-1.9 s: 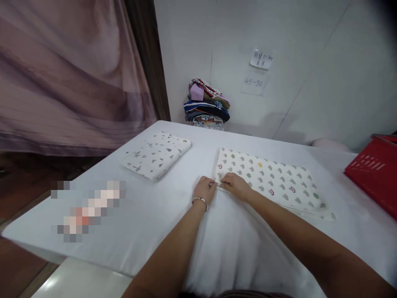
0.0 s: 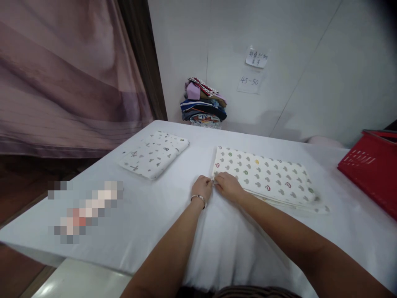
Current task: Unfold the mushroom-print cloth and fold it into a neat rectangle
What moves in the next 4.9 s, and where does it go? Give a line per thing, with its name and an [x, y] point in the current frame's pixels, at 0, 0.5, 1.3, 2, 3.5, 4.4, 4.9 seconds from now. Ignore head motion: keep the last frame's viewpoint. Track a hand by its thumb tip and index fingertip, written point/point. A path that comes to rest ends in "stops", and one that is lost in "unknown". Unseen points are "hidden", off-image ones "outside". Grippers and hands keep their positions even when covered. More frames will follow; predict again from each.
left hand: [211, 181]/[213, 184] [213, 179]/[212, 185] [212, 178]/[210, 183] [225, 182]/[225, 182] [224, 184]/[227, 185] [222, 182]/[227, 183] [225, 185]/[228, 185]
right hand: [216, 184]/[216, 184] [216, 183]/[215, 184] [282, 200]/[275, 197] [245, 185]/[244, 189] [244, 191]/[244, 192] [247, 188]/[243, 188] [246, 190]/[244, 192]

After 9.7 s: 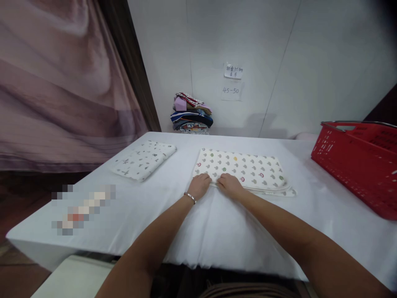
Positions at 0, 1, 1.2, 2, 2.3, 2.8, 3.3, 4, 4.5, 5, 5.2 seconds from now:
left hand: [208, 183]/[210, 183] [208, 182]/[209, 183] [208, 182]/[211, 180] [204, 179]/[205, 182] [204, 181]/[205, 182] [203, 181]/[206, 180] [208, 181]/[209, 181] [207, 181]/[207, 183] [204, 181]/[207, 180] [198, 181]/[201, 180] [196, 181]/[200, 180]

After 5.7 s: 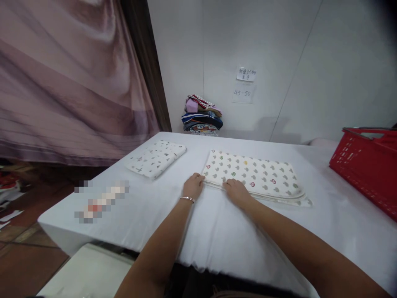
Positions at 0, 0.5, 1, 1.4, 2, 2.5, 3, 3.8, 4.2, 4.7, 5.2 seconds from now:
left hand: [201, 182]/[205, 178] [207, 179]/[207, 179] [224, 184]/[225, 183] [225, 184]/[226, 184] [225, 185]/[226, 185] [225, 185]/[227, 185] [225, 186]/[227, 185] [248, 191]/[249, 189] [254, 192]/[252, 189] [250, 187]/[254, 187] [252, 191]/[256, 191]
right hand: [230, 189]/[225, 187] [226, 187]/[224, 185] [236, 191]/[229, 185] [311, 188]/[305, 186] [298, 186]/[304, 188] [302, 188]/[305, 182] [303, 191]/[305, 185] [295, 197]/[287, 192] [297, 196]/[288, 191] [297, 194]/[289, 190] [298, 200]/[290, 194]

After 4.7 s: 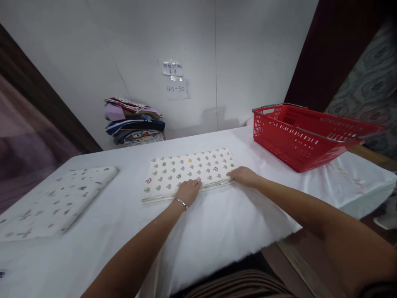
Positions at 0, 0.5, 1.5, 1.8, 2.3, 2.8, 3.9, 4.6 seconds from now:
white mushroom-print cloth: [191, 173] [192, 174] [193, 186] [191, 187] [194, 187] [196, 187] [195, 189] [194, 182]
left hand: [196, 187]/[201, 184] [198, 190]/[204, 188] [190, 205]/[200, 200] [194, 209]/[200, 199] [187, 168]/[188, 164] [196, 162]/[195, 160] unknown
right hand: [234, 176]/[229, 174] [236, 180]/[230, 177] [243, 190]/[234, 187] [243, 182]/[235, 179] [227, 157]/[228, 152] [226, 156]/[226, 155] [222, 169]/[221, 160] [227, 182]/[224, 176]

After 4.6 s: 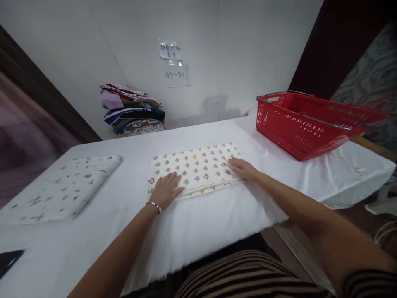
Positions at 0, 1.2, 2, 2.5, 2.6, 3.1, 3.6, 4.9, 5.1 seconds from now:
left hand: [183, 188]/[182, 177] [202, 188]/[203, 184] [202, 188]/[205, 187] [204, 187]/[210, 187] [204, 187]/[210, 186] [205, 186]/[210, 184] [207, 188]/[210, 187] [210, 184]/[211, 187] [210, 183]/[211, 187]
right hand: [230, 170]/[226, 164] [229, 183]/[223, 184] [226, 183]/[223, 185] stops

